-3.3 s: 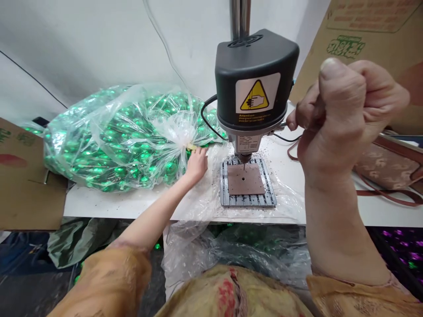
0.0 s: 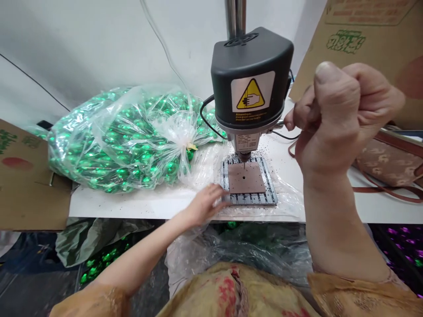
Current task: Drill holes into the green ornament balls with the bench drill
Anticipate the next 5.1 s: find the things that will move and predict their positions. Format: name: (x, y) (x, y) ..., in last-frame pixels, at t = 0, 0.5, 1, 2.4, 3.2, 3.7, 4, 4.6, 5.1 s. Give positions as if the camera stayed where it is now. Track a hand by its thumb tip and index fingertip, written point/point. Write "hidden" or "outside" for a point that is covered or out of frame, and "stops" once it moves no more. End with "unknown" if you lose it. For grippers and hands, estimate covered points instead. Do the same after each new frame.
drill press feed lever: (287, 122) (287, 122) (289, 122) (286, 129) (286, 133) (293, 122) (290, 123) (294, 122) (295, 122)
green ornament ball: hidden (198, 154) (232, 173) (245, 174) (246, 173) (243, 212) hidden hidden hidden
green ornament ball: hidden hidden (212, 164) (212, 164) (212, 164) (212, 164) (212, 164) (239, 172) (245, 170)
left hand: (226, 201)/(227, 193) (204, 157)/(202, 151) (235, 174)/(231, 165) (252, 179)/(242, 166) (252, 180)/(242, 166) (252, 220)/(245, 204) (218, 187)/(223, 184) (238, 178)/(233, 164) (245, 179)/(239, 164)
right hand: (323, 67)/(319, 117) (325, 71)/(320, 123) (324, 72)/(321, 125) (315, 118)/(326, 154) (294, 155)/(307, 174) (325, 47)/(325, 107) (323, 63)/(321, 117) (322, 69)/(326, 123) (326, 67)/(327, 122)

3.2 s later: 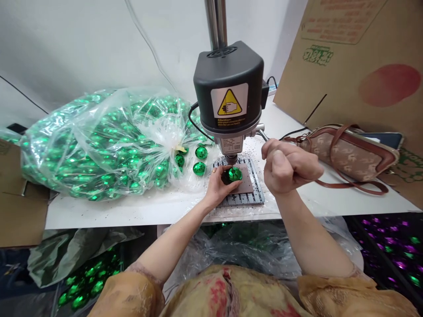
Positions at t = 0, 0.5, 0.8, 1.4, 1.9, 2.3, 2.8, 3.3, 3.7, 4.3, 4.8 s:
drill press feed lever: (266, 137) (267, 128) (266, 129) (268, 128) (269, 128) (267, 128) (267, 131) (265, 136) (265, 139) (265, 127) (264, 127)
green ornament ball: (235, 175) (233, 213) hidden hidden hidden hidden hidden hidden hidden hidden hidden
green ornament ball: (199, 168) (199, 168) (199, 168) (226, 174) (232, 172) (233, 174) (236, 174) (235, 174) (234, 174) (226, 235) hidden
left hand: (241, 181)/(231, 168) (241, 220)/(234, 205) (208, 190)/(213, 186) (227, 180)/(222, 166) (234, 180)/(228, 166) (237, 181)/(231, 168) (240, 183)/(232, 168) (241, 183)/(231, 168) (241, 183)/(231, 168) (232, 253)/(234, 234) (207, 154)/(205, 146)
right hand: (272, 157)/(286, 174) (285, 68)/(293, 115) (286, 79)/(291, 124) (286, 84)/(295, 129) (288, 83)/(296, 129) (287, 87)/(299, 131) (285, 115)/(298, 151) (279, 142)/(293, 167) (274, 155)/(286, 173) (286, 79)/(294, 124) (288, 86)/(291, 127)

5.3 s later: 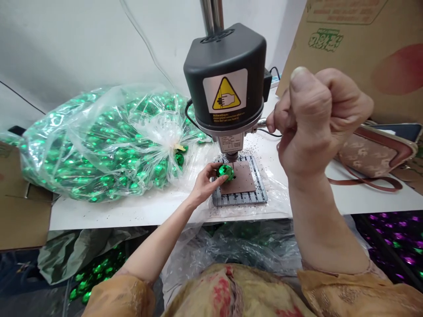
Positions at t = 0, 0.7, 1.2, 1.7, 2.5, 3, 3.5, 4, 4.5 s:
drill press feed lever: (269, 122) (269, 123) (267, 128) (267, 131) (267, 120) (266, 123) (269, 123) (271, 123) (267, 127)
green ornament ball: (226, 173) (236, 172) (236, 172) (235, 172) (227, 232) hidden hidden hidden hidden
green ornament ball: hidden hidden hidden hidden hidden hidden (223, 169) (233, 172) (235, 174)
left hand: (228, 175)/(223, 165) (241, 180)/(233, 165) (242, 181)/(233, 165) (242, 181)/(232, 166) (234, 249)/(235, 233) (189, 155)/(186, 157) (225, 169)/(221, 161) (236, 179)/(231, 165) (240, 180)/(232, 165)
right hand: (297, 69)/(302, 124) (296, 80)/(309, 129) (287, 119)/(303, 155) (281, 144)/(299, 166) (297, 59)/(302, 113) (297, 68)/(297, 120) (296, 76)/(300, 127) (297, 79)/(308, 129) (293, 107)/(310, 148)

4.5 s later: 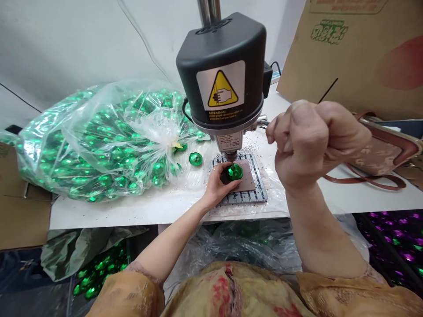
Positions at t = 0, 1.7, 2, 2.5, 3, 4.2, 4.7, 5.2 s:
green ornament ball: (235, 173) (228, 238) hidden hidden hidden hidden hidden hidden
green ornament ball: (196, 159) (196, 159) (194, 164) (211, 172) (223, 169) (234, 172) (232, 172) (223, 181)
left hand: (240, 179)/(231, 164) (234, 251)/(240, 242) (200, 171)/(201, 163) (217, 175)/(210, 160) (225, 168)/(215, 164) (239, 179)/(231, 165) (239, 180)/(231, 165) (236, 185)/(225, 175)
right hand: (296, 104)/(313, 148) (296, 69)/(306, 117) (297, 59)/(305, 116) (298, 62)/(304, 119) (300, 65)/(309, 122) (296, 119)/(312, 155) (283, 146)/(293, 168) (295, 44)/(304, 112)

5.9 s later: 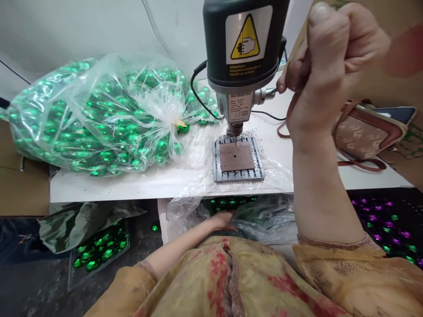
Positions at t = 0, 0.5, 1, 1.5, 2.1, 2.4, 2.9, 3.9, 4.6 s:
drill press feed lever: (278, 90) (284, 96) (281, 90) (278, 85) (278, 83) (280, 82) (281, 82) (274, 97) (277, 80)
green ornament ball: hidden hidden hidden hidden (216, 143) (225, 145) (235, 151) (236, 151) (235, 172)
open clear plastic bag: (238, 218) (239, 228) (233, 220) stops
left hand: (240, 230)/(239, 218) (264, 259)/(266, 261) (229, 183)/(232, 180) unknown
right hand: (327, 6)/(323, 59) (345, 12)/(315, 62) (319, 17)/(304, 79) (310, 22)/(300, 84) (311, 31)/(297, 91) (310, 30)/(299, 93) (311, 25)/(306, 90) (292, 98)/(295, 129) (308, 13)/(310, 71)

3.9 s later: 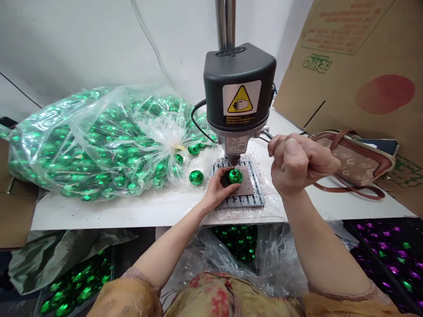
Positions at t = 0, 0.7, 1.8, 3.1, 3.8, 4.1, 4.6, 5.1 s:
drill press feed lever: (270, 138) (272, 128) (274, 129) (271, 136) (272, 127) (272, 128) stops
green ornament ball: (235, 177) (235, 200) hidden hidden hidden hidden hidden hidden
green ornament ball: (196, 177) (196, 177) (224, 172) (234, 176) (230, 179) hidden hidden hidden
green ornament ball: (194, 149) (194, 149) (194, 149) (194, 149) (194, 149) (194, 149) (195, 149) (218, 174)
left hand: (240, 184)/(233, 169) (245, 209)/(237, 193) (228, 175)/(217, 169) (240, 185)/(232, 169) (238, 186)/(228, 174) (251, 256)/(249, 232) (199, 155)/(201, 146) (218, 174)/(215, 164)
right hand: (287, 143)/(293, 166) (293, 83)/(301, 124) (299, 86)/(300, 130) (291, 136)/(299, 163) (293, 92)/(301, 133) (297, 84)/(302, 126) (298, 86)/(300, 131) (301, 86)/(304, 130)

